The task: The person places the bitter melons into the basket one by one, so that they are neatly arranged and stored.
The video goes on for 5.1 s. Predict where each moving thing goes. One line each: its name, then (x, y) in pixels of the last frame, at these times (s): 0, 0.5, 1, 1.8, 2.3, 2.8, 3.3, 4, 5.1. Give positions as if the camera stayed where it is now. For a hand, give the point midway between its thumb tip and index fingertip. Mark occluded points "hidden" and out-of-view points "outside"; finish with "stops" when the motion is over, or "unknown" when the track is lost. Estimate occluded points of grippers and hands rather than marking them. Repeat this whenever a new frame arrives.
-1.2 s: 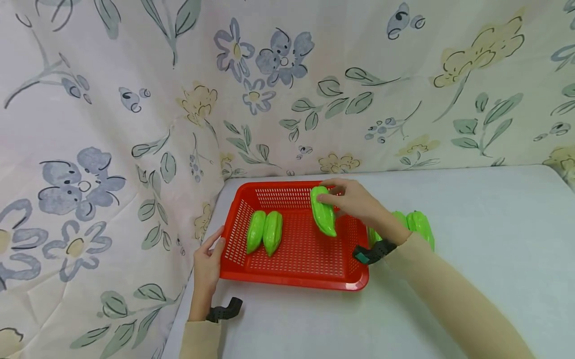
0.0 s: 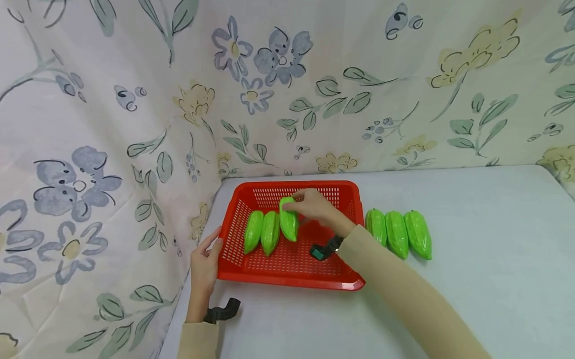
green bitter melon: (288, 218) (290, 230) (286, 231) stops
right hand: (285, 205) (290, 219) (284, 223) (286, 221) (284, 223) (285, 208) (279, 207) (306, 208) (409, 211)

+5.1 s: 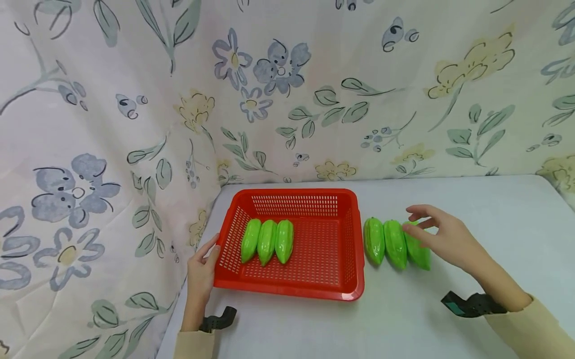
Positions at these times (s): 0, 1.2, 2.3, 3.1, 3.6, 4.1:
green bitter melon: (417, 246) (417, 246) (414, 244) (422, 232) (413, 230) (375, 226)
right hand: (406, 220) (417, 223) (410, 228) (421, 214) (411, 210) (372, 205)

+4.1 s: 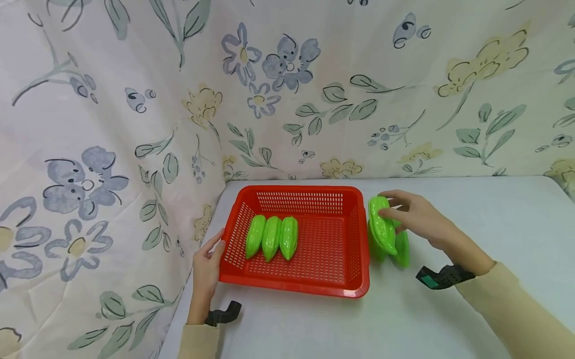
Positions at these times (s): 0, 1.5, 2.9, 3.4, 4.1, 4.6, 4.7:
green bitter melon: (382, 224) (312, 225) (305, 237) stops
right hand: (378, 204) (305, 209) (301, 227) (304, 210) (322, 205) (374, 200) (385, 202)

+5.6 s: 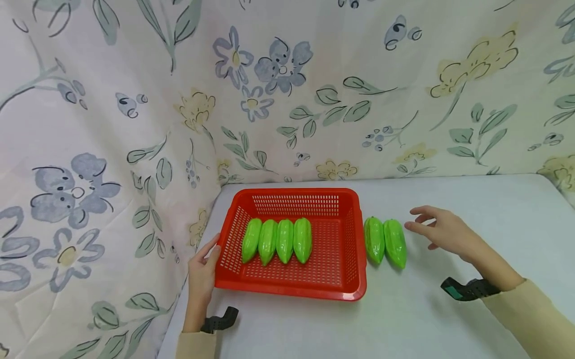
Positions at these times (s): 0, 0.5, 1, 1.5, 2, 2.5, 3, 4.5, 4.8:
green bitter melon: (395, 243) (395, 243) (395, 243) (393, 243) (398, 238) (407, 225) (395, 219) (318, 229) (316, 229)
right hand: (408, 221) (398, 226) (390, 227) (386, 227) (392, 220) (401, 206) (388, 199) (311, 213) (310, 214)

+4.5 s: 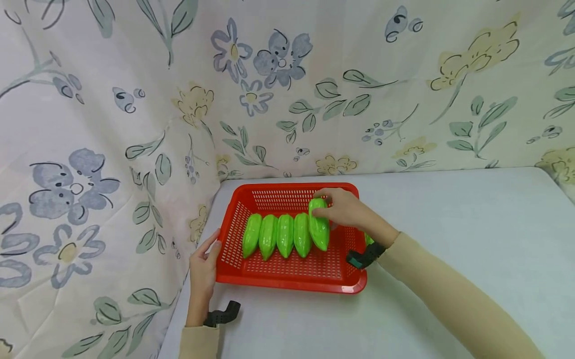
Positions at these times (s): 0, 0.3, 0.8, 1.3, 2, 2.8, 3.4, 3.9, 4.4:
green bitter melon: (319, 223) (317, 224) (318, 234) (321, 237) stops
right hand: (312, 208) (310, 209) (312, 218) (313, 225) (314, 225) (316, 224) (307, 204) (318, 205) (352, 203)

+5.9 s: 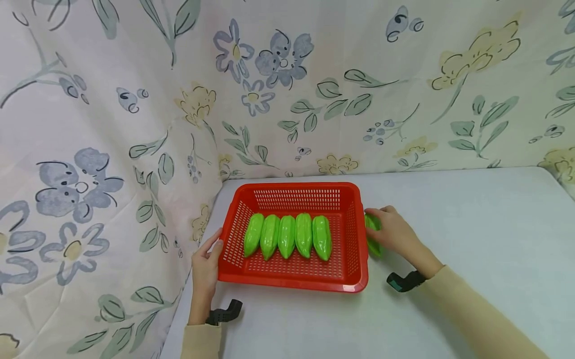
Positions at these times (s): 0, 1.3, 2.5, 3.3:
green bitter melon: (373, 235) (395, 206) (338, 207) (331, 225)
right hand: (365, 221) (386, 192) (328, 194) (322, 213)

